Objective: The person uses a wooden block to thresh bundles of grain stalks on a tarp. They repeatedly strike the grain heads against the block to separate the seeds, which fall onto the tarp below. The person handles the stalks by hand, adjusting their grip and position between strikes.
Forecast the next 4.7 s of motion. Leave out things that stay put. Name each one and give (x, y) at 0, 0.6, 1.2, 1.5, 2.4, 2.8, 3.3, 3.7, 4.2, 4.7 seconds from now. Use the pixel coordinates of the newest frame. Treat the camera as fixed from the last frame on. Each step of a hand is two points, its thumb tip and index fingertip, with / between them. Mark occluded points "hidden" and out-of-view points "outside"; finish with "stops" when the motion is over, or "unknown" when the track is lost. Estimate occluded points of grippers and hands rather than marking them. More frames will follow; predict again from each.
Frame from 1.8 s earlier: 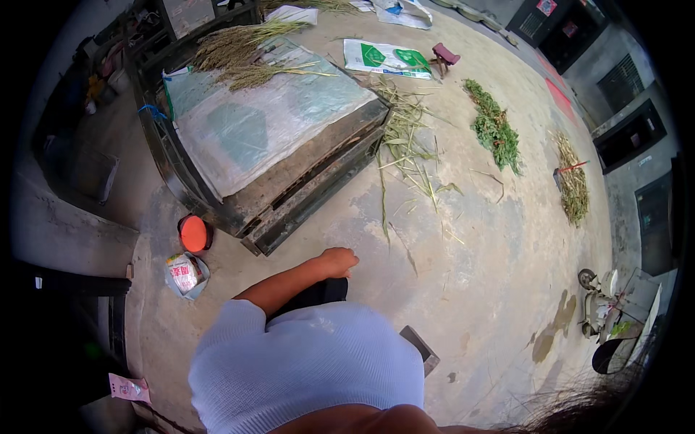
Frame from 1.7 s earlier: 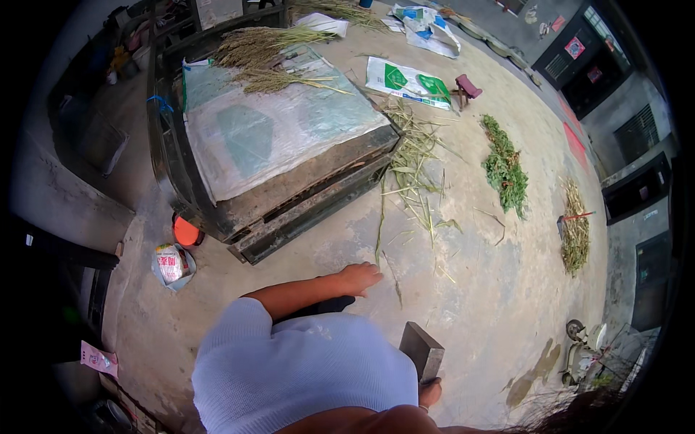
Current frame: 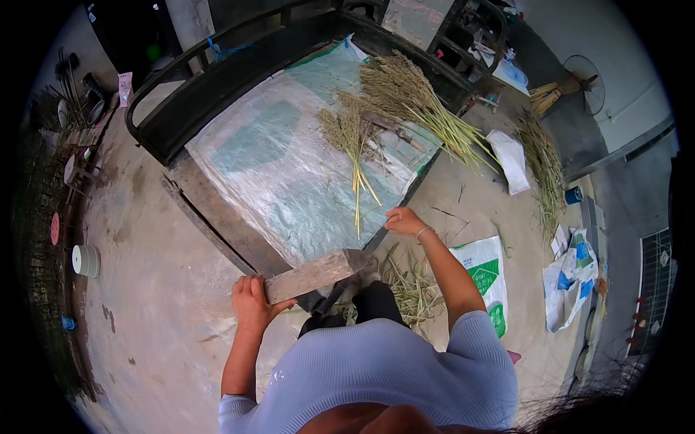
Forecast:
rectangular wooden board: (317, 276) (316, 238) (347, 178) (342, 183) (346, 179) (347, 167) (308, 125) (306, 127) (348, 165) (345, 181)
small bundle of grain stalks: (353, 145) (348, 136) (399, 102) (396, 120) (387, 115) (387, 100) (332, 43) (329, 40) (392, 94) (381, 118)
left hand: (292, 299)/(260, 280) (326, 231)/(291, 231) (354, 142)/(334, 142) (341, 140)/(327, 140) (313, 226)/(317, 237) (310, 211)/(310, 225) (253, 123)/(242, 140) (250, 125)/(244, 141) (315, 218)/(324, 225) (317, 232)/(323, 243)
right hand: (381, 227)/(381, 217) (351, 165)/(354, 164) (412, 141)/(413, 141) (411, 158)/(412, 159) (399, 147)/(400, 146) (404, 129)/(404, 128) (352, 64)/(356, 63) (350, 62)/(353, 61) (407, 131)/(406, 131) (397, 154)/(399, 151)

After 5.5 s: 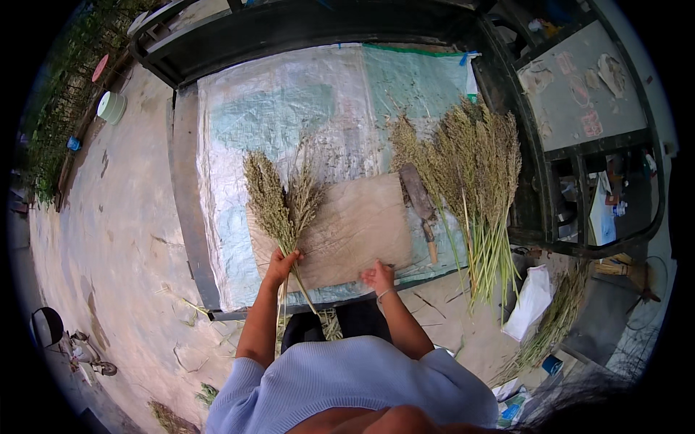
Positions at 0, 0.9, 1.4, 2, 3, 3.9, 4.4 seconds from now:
rectangular wooden board: (335, 230) (322, 188) stops
small bundle of grain stalks: (285, 215) (305, 186) (334, 177) (350, 171) (350, 181) (342, 183) (352, 175)
cleaver with wooden handle: (419, 201) (441, 176) (441, 200) (357, 165) (388, 113) (383, 100) (382, 130)
left hand: (297, 249)/(297, 249) (311, 229)/(301, 228) (332, 226)/(325, 224) (336, 212)/(323, 212) (338, 218)/(326, 222) (335, 221)/(333, 233) (349, 212)/(350, 227)
right hand: (364, 257)/(361, 264) (415, 211)/(428, 207) (430, 213)/(434, 215) (353, 208)/(365, 199) (391, 157)/(400, 155) (388, 135)/(396, 133) (380, 159)/(389, 158)

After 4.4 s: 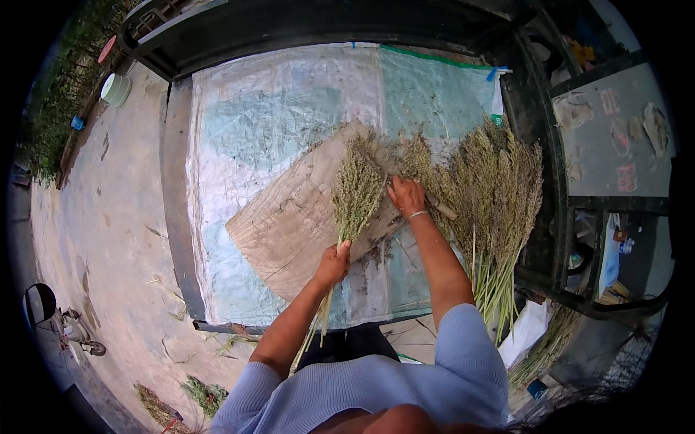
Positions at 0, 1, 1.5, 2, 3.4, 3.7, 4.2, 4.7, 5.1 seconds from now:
small bundle of grain stalks: (355, 201) (354, 197) (328, 209) (341, 207) (357, 195) (362, 194) (361, 197) (360, 199) (364, 202)
cleaver with wooden handle: (395, 179) (371, 166) (410, 147) (365, 198) (421, 155) (376, 203) (361, 225) (387, 180) (370, 159)
left hand: (347, 244)/(347, 259) (348, 233)/(344, 249) (316, 252)/(309, 255) (321, 241)/(308, 244) (337, 237)/(323, 240) (342, 234)/(328, 236) unknown
right hand: (390, 183)/(399, 183) (373, 176)/(381, 174) (406, 159)/(413, 159) (372, 208)/(373, 206) (415, 173)/(422, 174) (381, 209)/(389, 209) (376, 223)/(383, 220) (392, 195)/(401, 195) (374, 174)/(383, 172)

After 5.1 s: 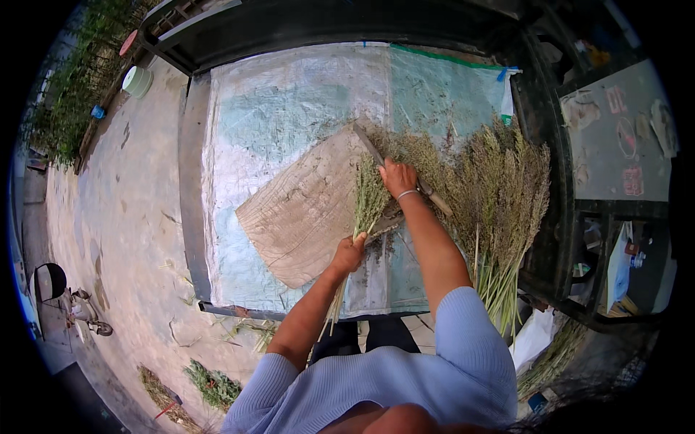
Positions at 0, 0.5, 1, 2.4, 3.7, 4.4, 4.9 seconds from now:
small bundle of grain stalks: (368, 197) (358, 207) (362, 204) (371, 210) (333, 246) (366, 195) (365, 197)
cleaver with wooden handle: (377, 157) (370, 181) (392, 180) (379, 173) (403, 144) (387, 200) (377, 222)
left hand: (365, 236)/(360, 251) (344, 244)/(343, 259) (352, 245)/(348, 263) (357, 239)/(353, 251) (318, 291)/(313, 299) (335, 229)/(333, 223) (337, 236)/(333, 228)
right hand: (380, 172)/(389, 170) (374, 194)/(384, 194) (393, 195)/(395, 192) (382, 182)/(393, 184) (404, 155)/(413, 156) (393, 207)/(400, 204) (385, 222)/(393, 218)

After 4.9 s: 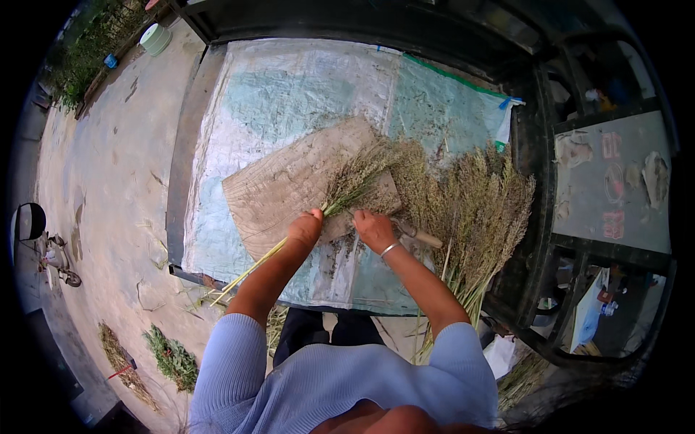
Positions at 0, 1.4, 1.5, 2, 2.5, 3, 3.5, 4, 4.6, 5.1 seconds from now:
small bundle of grain stalks: (347, 189) (349, 192) (351, 190) (343, 183) (340, 188) (336, 193) (333, 194) (328, 199) (327, 205) (344, 185)
cleaver with wooden handle: (354, 214) (352, 216) (341, 214) (352, 212) (364, 200) (372, 189) (400, 170) (417, 170) (385, 179) (409, 189)
left hand: (314, 221)/(312, 212) (329, 226)/(323, 234) (327, 224)/(316, 228) (326, 222)/(322, 231) (326, 221)/(320, 231) (319, 227)/(314, 239) (316, 227)/(309, 239) (308, 233)/(301, 245) (302, 252)/(297, 261) (324, 215)/(323, 219)
right hand: (362, 215)/(370, 213) (356, 228)/(365, 228) (359, 217)/(363, 218) (361, 212)/(370, 211) (374, 202)/(383, 203) (371, 204)/(380, 204) (393, 186)/(402, 190) (407, 183)/(415, 186) (385, 188)/(392, 186) (400, 198)/(409, 201)

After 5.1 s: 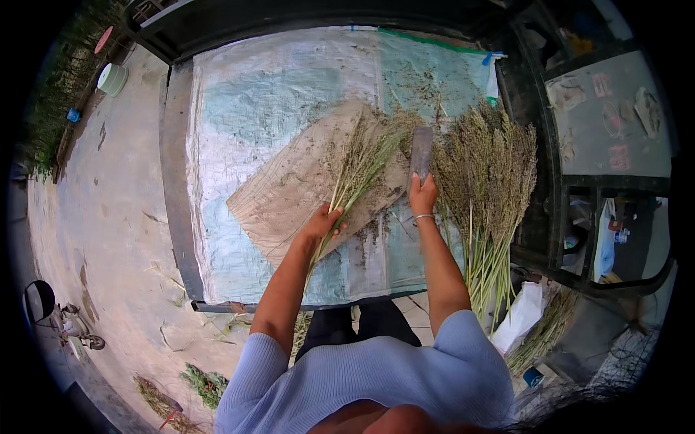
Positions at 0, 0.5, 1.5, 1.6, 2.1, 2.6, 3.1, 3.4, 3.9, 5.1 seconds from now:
small bundle of grain stalks: (356, 174) (348, 177) (348, 183) (344, 182) stops
cleaver with wooden handle: (420, 163) (402, 195) (375, 191) (380, 182) (369, 201) (363, 208) (401, 168) (379, 204) (384, 159) (404, 148)
right hand: (414, 174)/(422, 175) (400, 211)/(407, 209) (381, 196)/(390, 191) (393, 184)/(401, 180) (377, 200)/(386, 198) (371, 208)/(378, 202) (401, 183)/(414, 181) (384, 217)/(395, 212) (393, 166)/(400, 163) (410, 165)/(418, 162)

